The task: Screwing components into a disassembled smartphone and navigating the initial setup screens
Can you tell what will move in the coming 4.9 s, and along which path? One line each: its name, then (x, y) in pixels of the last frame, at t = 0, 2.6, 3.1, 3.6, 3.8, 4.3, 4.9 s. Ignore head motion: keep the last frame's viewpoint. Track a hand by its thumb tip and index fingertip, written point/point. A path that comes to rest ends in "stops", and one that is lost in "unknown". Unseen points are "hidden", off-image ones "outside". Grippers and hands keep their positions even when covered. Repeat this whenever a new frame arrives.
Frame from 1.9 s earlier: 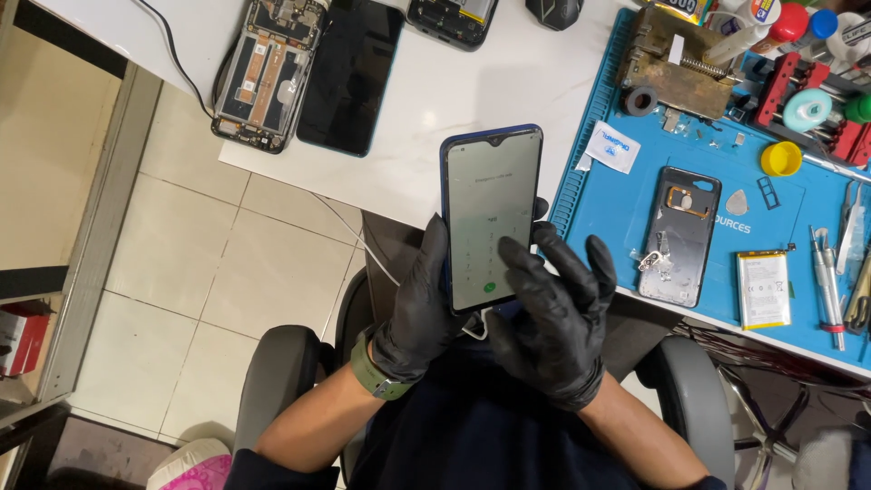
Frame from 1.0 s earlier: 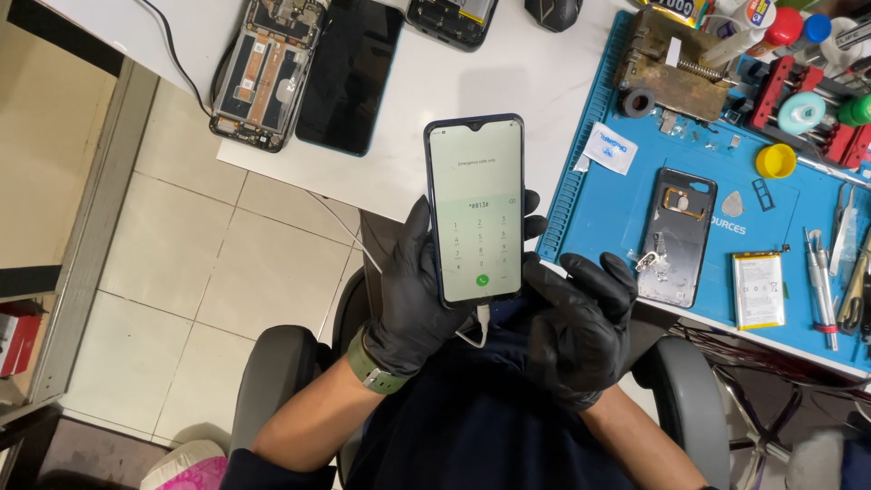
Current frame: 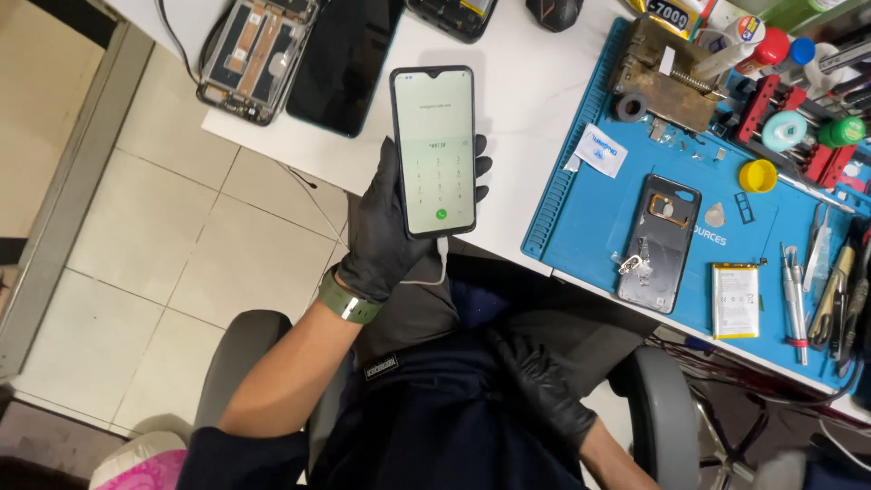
blue smartphone with white cable plugged in: (435, 151) (472, 155) (447, 131) (457, 142) (459, 140) (446, 120) (459, 121)
left hand: (387, 144)/(455, 126) (455, 142)/(484, 126) (414, 99)/(475, 105) (415, 108)/(483, 111) (415, 105)/(484, 108) (400, 98)/(468, 84) (413, 96)/(479, 90)

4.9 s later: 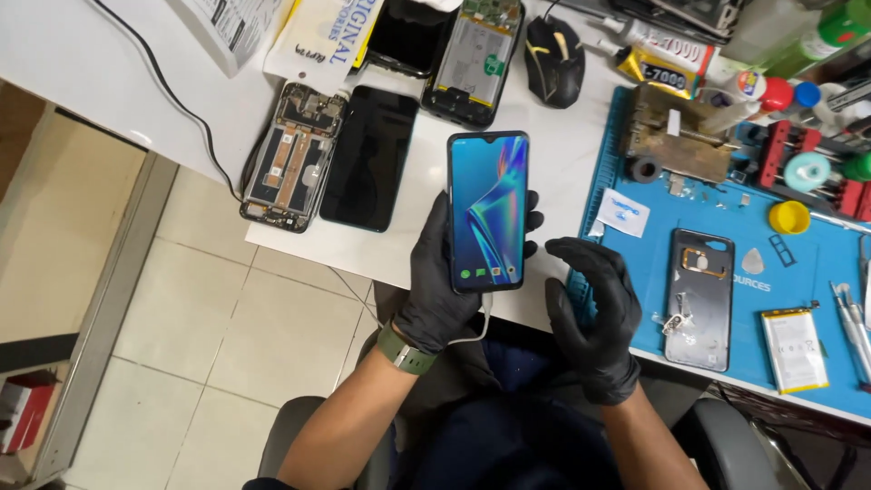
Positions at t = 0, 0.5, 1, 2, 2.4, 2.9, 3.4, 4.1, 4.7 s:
left hand: (442, 196)/(502, 180) (444, 190)/(515, 184) (443, 192)/(510, 181) (446, 187)/(510, 179) (443, 190)/(510, 180) (445, 193)/(512, 182) (445, 190)/(508, 180) (458, 185)/(501, 174) (451, 187)/(504, 177)
right hand: (549, 279)/(558, 253) (483, 314)/(479, 285) (567, 240)/(570, 222) (549, 265)/(541, 240) (547, 267)/(549, 236) (534, 277)/(534, 248) (558, 264)/(563, 236) stops

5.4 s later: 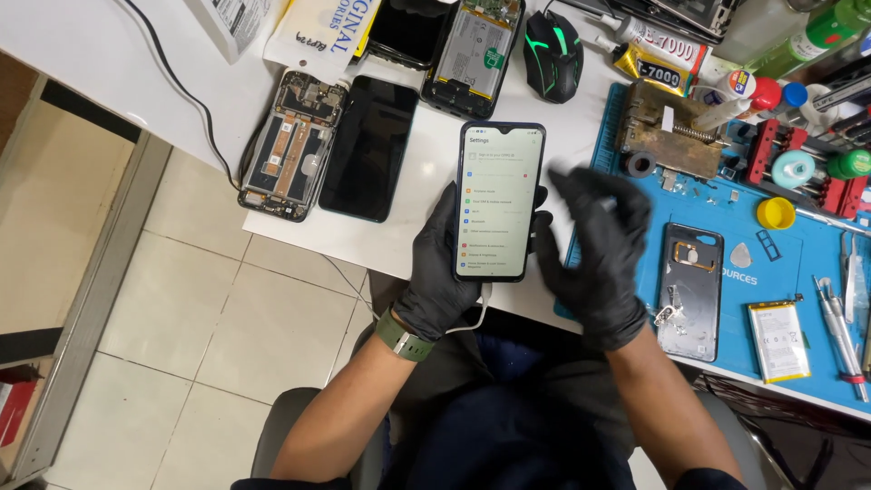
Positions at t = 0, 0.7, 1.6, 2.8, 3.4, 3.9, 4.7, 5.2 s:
left hand: (446, 189)/(491, 180) (455, 179)/(509, 174) (441, 197)/(475, 192) (447, 191)/(481, 184) (454, 178)/(495, 172) (451, 186)/(491, 179) (463, 177)/(513, 173) (476, 188)/(525, 172)
right hand: (544, 219)/(549, 192) (563, 209)/(562, 184) (508, 232)/(524, 187) (547, 216)/(569, 169) (549, 216)/(571, 168) (552, 213)/(576, 167) (567, 209)/(594, 166) (569, 207)/(597, 163)

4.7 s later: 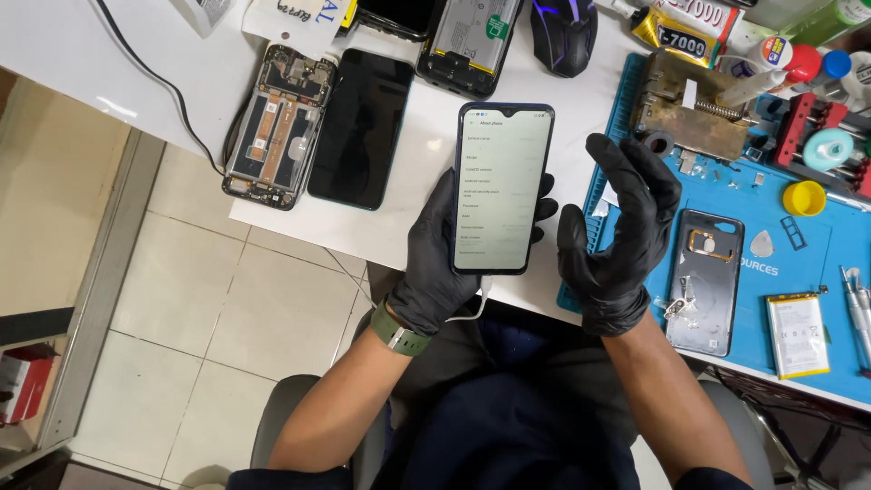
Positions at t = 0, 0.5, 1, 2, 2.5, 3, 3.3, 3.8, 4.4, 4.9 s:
blue smartphone with white cable plugged in: (499, 188) (501, 187) (502, 186) (500, 186) (501, 186) (532, 172) (559, 239) (532, 233) (509, 221) (516, 215)
left hand: (457, 164)/(513, 159) (472, 175)/(527, 156) (466, 167)/(531, 157) (458, 172)/(512, 151) (454, 163)/(513, 150) (517, 223)/(508, 162) (567, 268)/(470, 228) (561, 257)/(413, 226) (448, 201)/(502, 173) (439, 215)/(482, 199)
right hand: (571, 200)/(603, 151) (574, 199)/(606, 148) (575, 197)/(607, 149) (574, 197)/(610, 153) (576, 195)/(613, 151) (592, 181)/(624, 148) (598, 191)/(629, 160) (610, 193)/(635, 154) (619, 178)/(643, 150) (620, 178)/(647, 150)

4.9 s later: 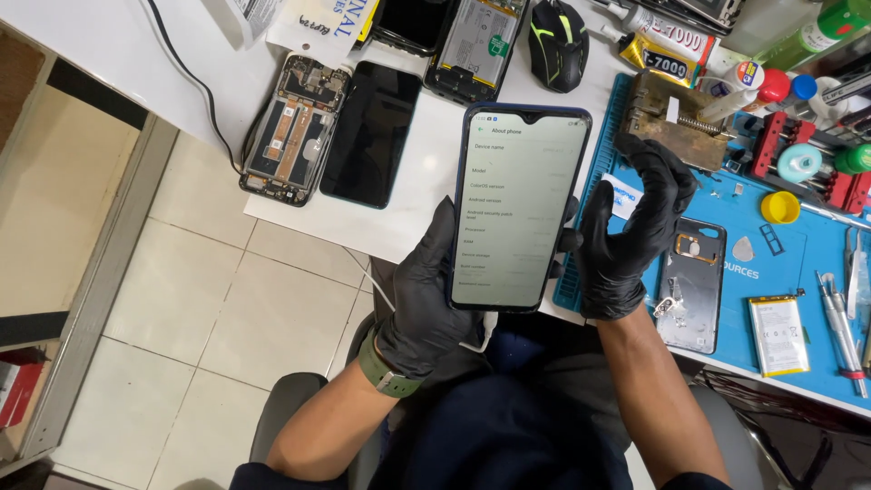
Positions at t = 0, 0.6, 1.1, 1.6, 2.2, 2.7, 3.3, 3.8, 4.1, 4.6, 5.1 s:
blue smartphone with white cable plugged in: (517, 207) (524, 222) (543, 235) (540, 235) (535, 229) (528, 225) (526, 225) (523, 229) (523, 229) (520, 225) (514, 219)
left hand: (447, 206)/(486, 193) (451, 219)/(506, 203) (460, 242)/(511, 233) (476, 269)/(500, 233) (491, 293)/(458, 228) (495, 277)/(453, 221) (478, 266)/(456, 217) (475, 264)/(465, 215) (485, 265)/(471, 209) (498, 272)/(468, 210) (490, 257)/(471, 204)
right hand: (610, 175)/(634, 149) (554, 318)/(606, 155) (664, 229)/(683, 148) (628, 231)/(650, 174) (562, 264)/(627, 179) (524, 306)/(593, 192) (536, 304)/(596, 204) (535, 304)/(593, 207) (527, 308)/(591, 210) (536, 295)/(586, 203) (506, 313)/(578, 197)

